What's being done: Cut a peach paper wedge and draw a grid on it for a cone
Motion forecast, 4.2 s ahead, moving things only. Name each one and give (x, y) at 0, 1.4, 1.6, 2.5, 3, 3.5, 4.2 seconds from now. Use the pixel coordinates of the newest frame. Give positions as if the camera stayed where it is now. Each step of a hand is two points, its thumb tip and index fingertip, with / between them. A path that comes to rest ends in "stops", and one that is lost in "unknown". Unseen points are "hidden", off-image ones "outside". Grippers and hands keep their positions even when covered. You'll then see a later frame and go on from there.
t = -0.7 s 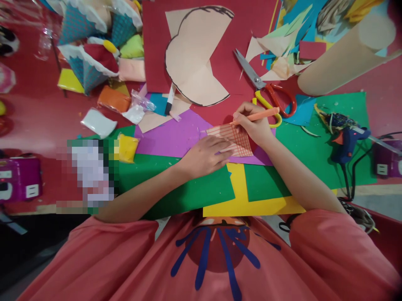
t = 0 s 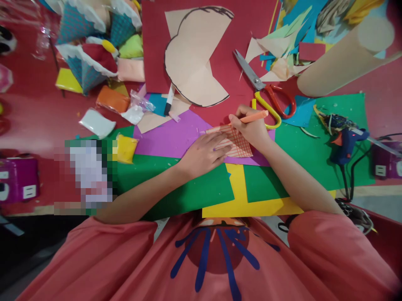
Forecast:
peach paper wedge with grid lines: (232, 140) (228, 135) (228, 134) (229, 132) (225, 124) stops
orange marker pen: (251, 118) (250, 118) (249, 117) (258, 121) (259, 119) (249, 119) (253, 119)
left hand: (225, 153)/(232, 147) (222, 149)/(228, 141) (221, 149)/(228, 141) (219, 147)/(222, 134) (219, 146)/(224, 140) (222, 148)/(226, 141) (222, 148)/(225, 140)

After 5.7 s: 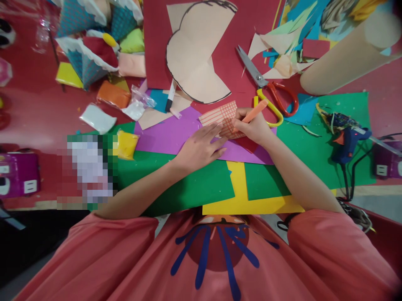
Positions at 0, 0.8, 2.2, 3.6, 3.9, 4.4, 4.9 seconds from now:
peach paper wedge with grid lines: (224, 119) (227, 122) (234, 137) (231, 132) (231, 129) (227, 123) (227, 122)
orange marker pen: (252, 115) (262, 114) (252, 116) (252, 117) (262, 116) (251, 118) (255, 117)
right hand: (233, 123)/(242, 125) (235, 113)/(245, 124) (229, 114)/(240, 121) (229, 122)/(239, 125) (233, 114)/(243, 122) (227, 118)/(238, 124) (233, 121)/(242, 126)

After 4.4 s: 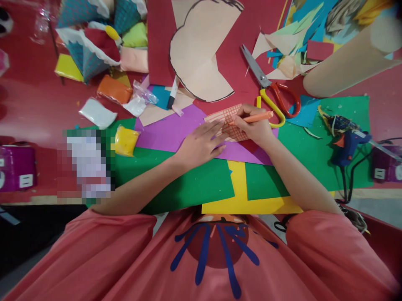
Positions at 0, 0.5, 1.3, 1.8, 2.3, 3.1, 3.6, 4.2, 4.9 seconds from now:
peach paper wedge with grid lines: (229, 122) (229, 121) (228, 119) (228, 118) (228, 119) (238, 137) (238, 137) (238, 137) (234, 130)
left hand: (224, 145)/(227, 135) (225, 146)/(226, 137) (224, 145)/(225, 137) (224, 144)/(225, 138) (224, 144)/(226, 136) (228, 152)/(234, 145) (228, 152)/(234, 145) (229, 152)/(234, 144) (225, 149)/(228, 138)
right hand: (229, 117)/(240, 124) (235, 120)/(245, 125) (232, 124)/(245, 127) (234, 126)/(245, 128) (237, 119)/(246, 125) (233, 112)/(240, 120) (234, 113)/(244, 121) (234, 114)/(244, 122) (237, 112)/(241, 120)

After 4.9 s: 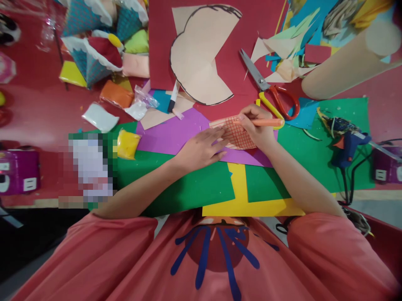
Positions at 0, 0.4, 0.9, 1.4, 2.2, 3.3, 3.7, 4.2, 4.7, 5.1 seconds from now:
peach paper wedge with grid lines: (234, 132) (234, 133) (234, 133) (233, 132) (233, 132) (231, 129) (232, 128) (229, 123) stops
orange marker pen: (261, 122) (254, 128) (257, 122) (253, 123) (255, 122) (253, 122) (260, 120) (253, 123) stops
right hand: (237, 115)/(240, 123) (231, 122)/(233, 127) (234, 117)/(246, 125) (231, 120)/(241, 126) (232, 120)/(243, 127) (231, 121)/(242, 127) (237, 117)/(248, 126) (233, 120)/(244, 127) (234, 124)/(246, 129) (235, 128)/(246, 130)

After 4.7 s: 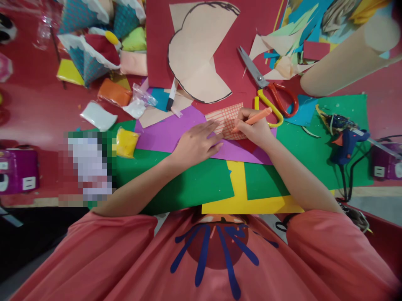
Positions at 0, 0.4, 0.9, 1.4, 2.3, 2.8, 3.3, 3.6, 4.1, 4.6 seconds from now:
peach paper wedge with grid lines: (228, 120) (228, 121) (229, 120) (236, 136) (236, 136) (236, 135) (236, 134) (233, 128) (233, 127) (231, 121)
orange marker pen: (254, 119) (252, 119) (251, 119) (256, 117) (252, 116) (252, 117) (258, 115) (255, 117) (252, 119) (262, 114)
left hand: (221, 143)/(222, 136) (221, 142)/(222, 135) (221, 142)/(222, 135) (225, 150)/(229, 142) (226, 150)/(229, 142) (226, 150)/(229, 142) (225, 149)/(228, 142) (222, 145)/(226, 138) stops
right hand: (232, 122)/(245, 126) (234, 126)/(244, 127) (234, 128)/(245, 130) (232, 113)/(239, 121) (231, 114)/(239, 123) (231, 116)/(239, 123) (237, 113)/(243, 122) (232, 114)/(239, 122) (230, 119)/(238, 125) (235, 112)/(245, 121)

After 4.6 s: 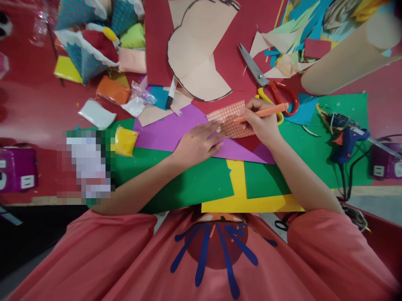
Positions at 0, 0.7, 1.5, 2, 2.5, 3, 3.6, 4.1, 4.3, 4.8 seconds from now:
peach paper wedge with grid lines: (231, 120) (229, 117) (229, 117) (229, 117) (241, 137) (241, 137) (241, 137) (241, 136) (238, 129) (236, 130)
orange marker pen: (262, 113) (254, 116) (253, 117) (257, 114) (257, 115) (255, 116) (255, 115) (258, 113) (266, 112) (252, 117)
left hand: (221, 142)/(224, 135) (221, 142)/(224, 135) (222, 142)/(223, 136) (221, 142)/(224, 134) (226, 155)/(232, 148) (226, 152)/(231, 143) (226, 151)/(231, 142) (225, 150)/(228, 142) (224, 147)/(226, 139) (223, 145)/(226, 139)
right hand: (235, 110)/(245, 119) (231, 121)/(242, 127) (234, 125)/(242, 128) (235, 117)/(243, 123) (232, 113)/(240, 120) (233, 113)/(239, 121) (233, 115)/(241, 122) (235, 117)/(243, 123) (240, 108)/(247, 118) (228, 117)/(238, 123)

